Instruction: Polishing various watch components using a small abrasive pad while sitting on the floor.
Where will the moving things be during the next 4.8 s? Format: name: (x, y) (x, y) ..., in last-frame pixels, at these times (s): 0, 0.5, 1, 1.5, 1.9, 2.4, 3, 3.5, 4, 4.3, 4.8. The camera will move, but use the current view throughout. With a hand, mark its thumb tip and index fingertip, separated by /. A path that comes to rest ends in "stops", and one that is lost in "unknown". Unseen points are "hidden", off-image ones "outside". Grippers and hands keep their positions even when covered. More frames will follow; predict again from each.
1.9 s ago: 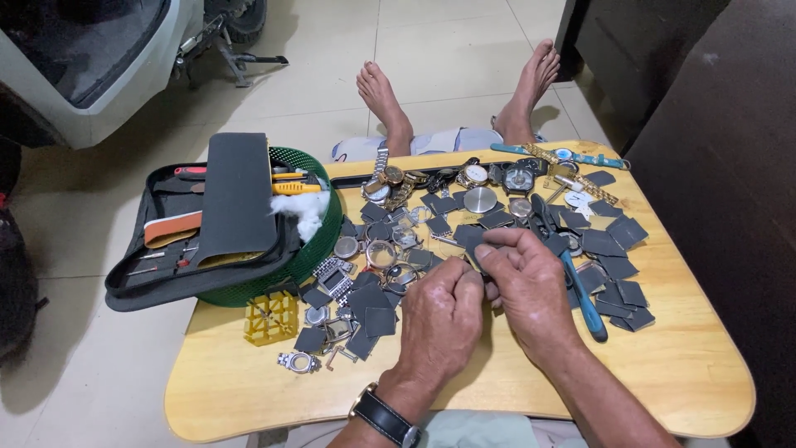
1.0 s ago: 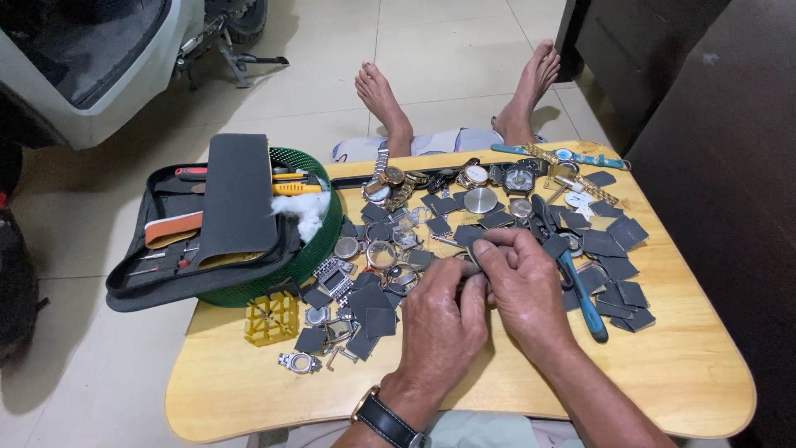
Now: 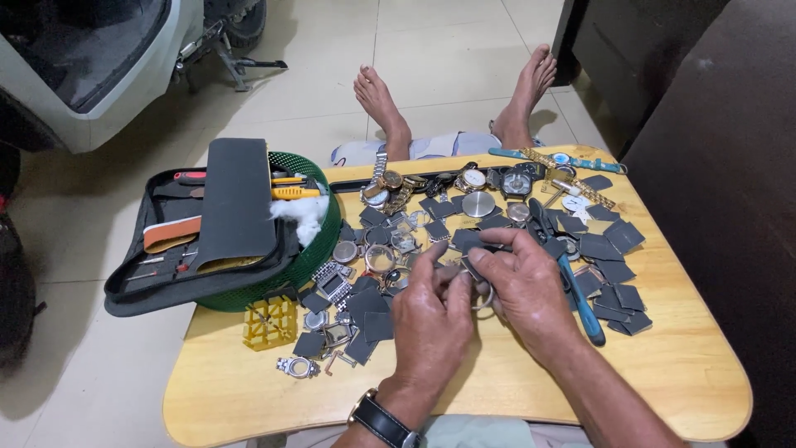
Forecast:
small dark abrasive pad: (474, 266) (487, 260) (470, 261) (473, 270) (471, 265) (474, 270) (476, 266) (474, 267) (490, 270) (488, 272) (476, 262)
left hand: (461, 282)/(442, 242) (464, 276)/(456, 254) (455, 273)/(453, 251) (459, 272)/(464, 267) (459, 282)/(450, 250) (460, 280)/(445, 246) (459, 276)/(461, 268) (466, 279)/(473, 268) (469, 277)/(474, 268) (467, 277)/(470, 267) (460, 273)/(467, 274)
right hand: (475, 260)/(479, 238) (493, 254)/(491, 231) (475, 253)/(477, 274) (477, 258)/(476, 245) (476, 255)/(475, 242) (477, 262)/(476, 250) (482, 252)/(475, 258) (478, 256)/(476, 246) (488, 256)/(479, 241) (485, 255)/(477, 243) (476, 253)/(473, 253)

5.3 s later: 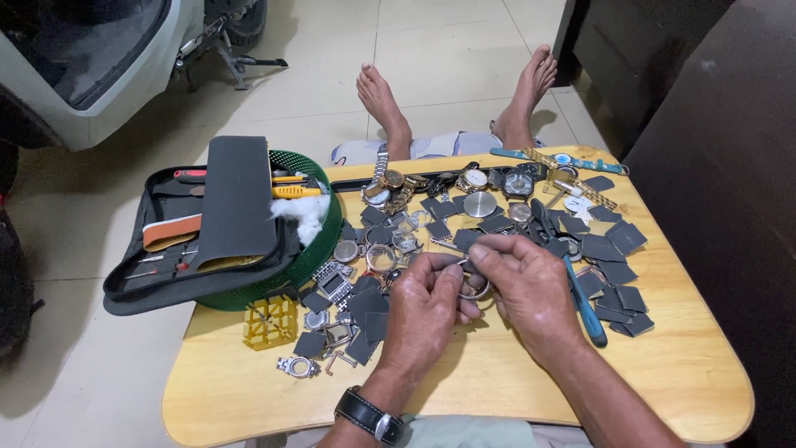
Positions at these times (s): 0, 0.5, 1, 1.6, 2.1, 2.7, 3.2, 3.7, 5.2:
small dark abrasive pad: (474, 265) (480, 261) (483, 257) (480, 257) (480, 256) (474, 266) (489, 250) (474, 266) (476, 259)
left hand: (460, 273)/(465, 268) (457, 271)/(463, 266) (464, 276)/(468, 270) (467, 276)/(472, 268) (469, 274)/(471, 265) (460, 272)/(463, 271) (468, 273)/(470, 269) (455, 264)/(459, 262) (478, 280)/(491, 282)
right hand: (480, 258)/(475, 246) (481, 251)/(482, 230) (481, 246)/(485, 230) (480, 248)/(474, 241) (482, 245)/(478, 239) (478, 257)/(477, 239) (490, 246)/(489, 231) (475, 256)/(474, 247) (480, 255)/(476, 236)

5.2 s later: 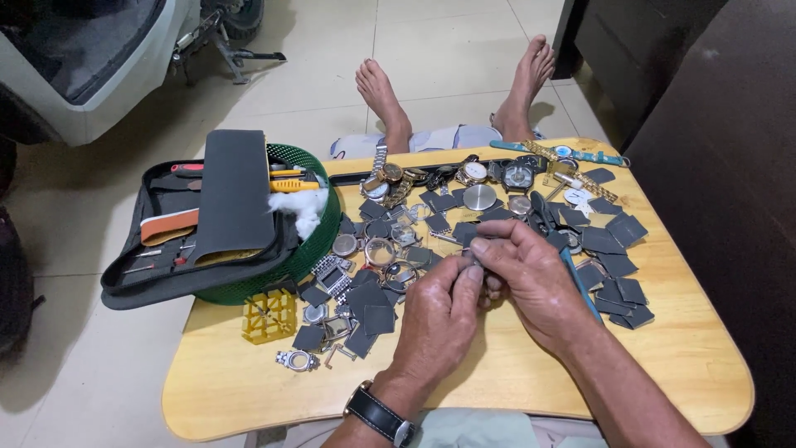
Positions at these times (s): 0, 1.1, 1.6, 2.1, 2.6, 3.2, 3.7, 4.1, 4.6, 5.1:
small dark abrasive pad: (475, 254) (484, 252) (492, 248) (488, 256) (478, 258) (490, 252) (484, 254) (477, 259) (470, 259) (476, 255)
left hand: (477, 275)/(490, 278) (476, 278)/(491, 289) (478, 279)/(492, 277) (466, 274)/(477, 270) (469, 274)/(479, 275) (481, 273)/(482, 278) (471, 275)/(477, 274) (465, 275)/(475, 271) (457, 270)/(466, 268) (464, 274)/(474, 273)
right hand: (480, 250)/(475, 231) (488, 247)/(485, 236) (494, 241)/(494, 234) (490, 248)/(492, 229) (480, 250)/(472, 239) (492, 242)/(493, 232) (485, 248)/(487, 231) (476, 249)/(479, 245) (472, 249)/(477, 243) (477, 243)/(476, 237)

